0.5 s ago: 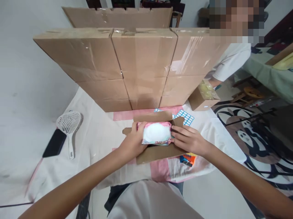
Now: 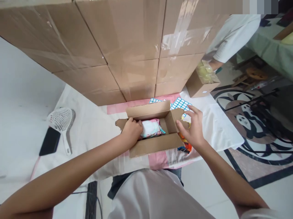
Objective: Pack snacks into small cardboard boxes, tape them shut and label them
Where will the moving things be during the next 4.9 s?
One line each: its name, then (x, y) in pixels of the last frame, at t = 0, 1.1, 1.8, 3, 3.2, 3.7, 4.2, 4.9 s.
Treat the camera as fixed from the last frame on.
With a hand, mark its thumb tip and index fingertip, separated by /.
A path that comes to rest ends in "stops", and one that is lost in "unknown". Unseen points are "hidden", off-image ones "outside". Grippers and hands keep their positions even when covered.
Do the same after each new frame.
white and pink snack packet: (151, 128) (149, 122) hidden hidden hidden hidden hidden hidden
small cardboard box with yellowish tape: (153, 131) (149, 123) (150, 119) (152, 123) (152, 123) (152, 123) (148, 123) (157, 123)
orange and blue tape dispenser with yellow tape: (185, 144) (185, 144) (185, 135) (216, 164) (196, 137) stops
left hand: (140, 137)/(140, 123) (132, 128)/(127, 114) (147, 132)/(146, 120) (150, 142)/(149, 150) (156, 132)/(157, 134) (165, 151)/(167, 153) (155, 141)/(152, 124) (168, 145)/(173, 140)
right hand: (176, 121)/(182, 114) (165, 126)/(170, 111) (184, 138)/(182, 132) (241, 156)/(213, 152) (198, 132)/(194, 134) (166, 145)/(167, 150) (155, 118)/(157, 120) (184, 106)/(187, 103)

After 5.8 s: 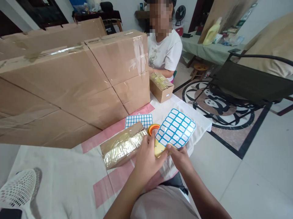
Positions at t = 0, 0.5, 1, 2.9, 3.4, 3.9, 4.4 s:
small cardboard box with yellowish tape: (124, 147) (124, 147) (124, 147) (115, 155) (106, 155) (102, 157) (201, 113)
blue-bordered label sheet with exposed yellow backing: (174, 131) (174, 138) (179, 110) (178, 110) (166, 108) (137, 119) (137, 119)
left hand: (164, 149)/(154, 130) (152, 148)/(157, 142) (131, 148)/(134, 142) (101, 151)/(98, 143) (84, 158)/(84, 150) (81, 166)/(77, 154) (102, 156)/(103, 144)
right hand: (168, 144)/(165, 135) (162, 152)/(159, 146) (174, 120)/(175, 121) (178, 107)/(184, 104) (173, 101)/(172, 103) (121, 161)/(104, 137) (198, 126)/(223, 114)

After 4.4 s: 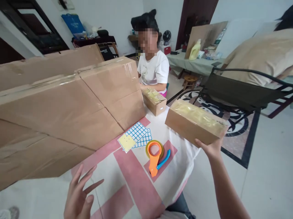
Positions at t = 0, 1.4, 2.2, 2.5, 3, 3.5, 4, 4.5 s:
small cardboard box with yellowish tape: (196, 123) (174, 112) stops
small cardboard box with torn corrugated flap: hidden outside outside outside (78, 215) outside outside (88, 216)
white Super Meal snack pouch: hidden hidden outside outside (143, 196) (72, 217) outside (82, 215)
left hand: (91, 188)/(93, 173) outside outside outside outside outside outside outside
right hand: (193, 140)/(216, 126) outside/(1, 175) outside/(100, 209) outside (132, 127)/(132, 151) (91, 150)/(91, 167) (65, 192)/(68, 201) (105, 174)/(103, 162)

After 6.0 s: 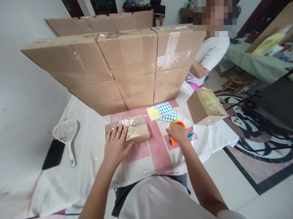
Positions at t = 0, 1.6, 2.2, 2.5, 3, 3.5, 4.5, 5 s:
orange and blue tape dispenser with yellow tape: (179, 131) (174, 129) (201, 169) (178, 127) stops
left hand: (131, 140)/(127, 126) (171, 153)/(168, 164) (153, 160)/(154, 165) (148, 148)/(147, 148) (148, 151)/(147, 151) (127, 144)/(124, 143) (135, 142)/(136, 134) (143, 118)/(141, 111)
right hand: (168, 129)/(171, 128) (189, 124)/(176, 130) (211, 143)/(197, 156) (182, 121)/(178, 123) (155, 148)/(152, 137) (164, 133)/(163, 136) (163, 101)/(164, 96) unknown

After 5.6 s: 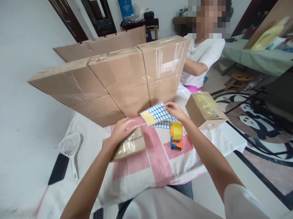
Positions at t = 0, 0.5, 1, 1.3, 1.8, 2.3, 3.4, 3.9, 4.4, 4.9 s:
blue-bordered label sheet with exposed yellow backing: (156, 114) (167, 144) (162, 149) (172, 152) (172, 152) (170, 154) (166, 114) stops
left hand: (137, 126)/(136, 121) (143, 141)/(141, 143) (152, 167)/(144, 157) (161, 166)/(156, 151) (160, 167)/(164, 159) (155, 165)/(158, 155) (135, 163)/(136, 159) (134, 160)/(137, 154) (110, 142)/(105, 134) (110, 142)/(105, 134)
right hand: (165, 109)/(164, 109) (210, 139)/(191, 128) (163, 152)/(162, 149) (163, 164)/(161, 157) (164, 165)/(162, 157) (162, 164)/(159, 157) (163, 137)/(164, 131) (154, 148)/(155, 151) (145, 147)/(145, 148) (144, 148)/(149, 135)

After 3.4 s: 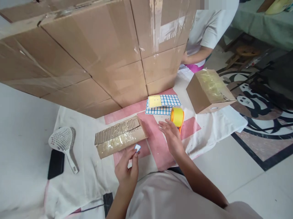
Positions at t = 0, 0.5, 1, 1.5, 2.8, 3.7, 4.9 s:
small cardboard box with torn corrugated flap: (120, 137) (120, 137) (119, 138) (120, 139) hidden (199, 119) hidden
small cardboard box with ragged flaps: hidden hidden hidden hidden hidden (44, 102) (27, 107)
left hand: (135, 155)/(136, 151) (134, 152)/(136, 145) (105, 134)/(98, 126) (104, 134)/(98, 126) (144, 141)/(148, 129) (44, 140)/(46, 134) (59, 115)/(57, 109)
right hand: (163, 125)/(165, 119) (155, 137)/(155, 140) (144, 136)/(144, 138) (143, 137)/(148, 123) unknown

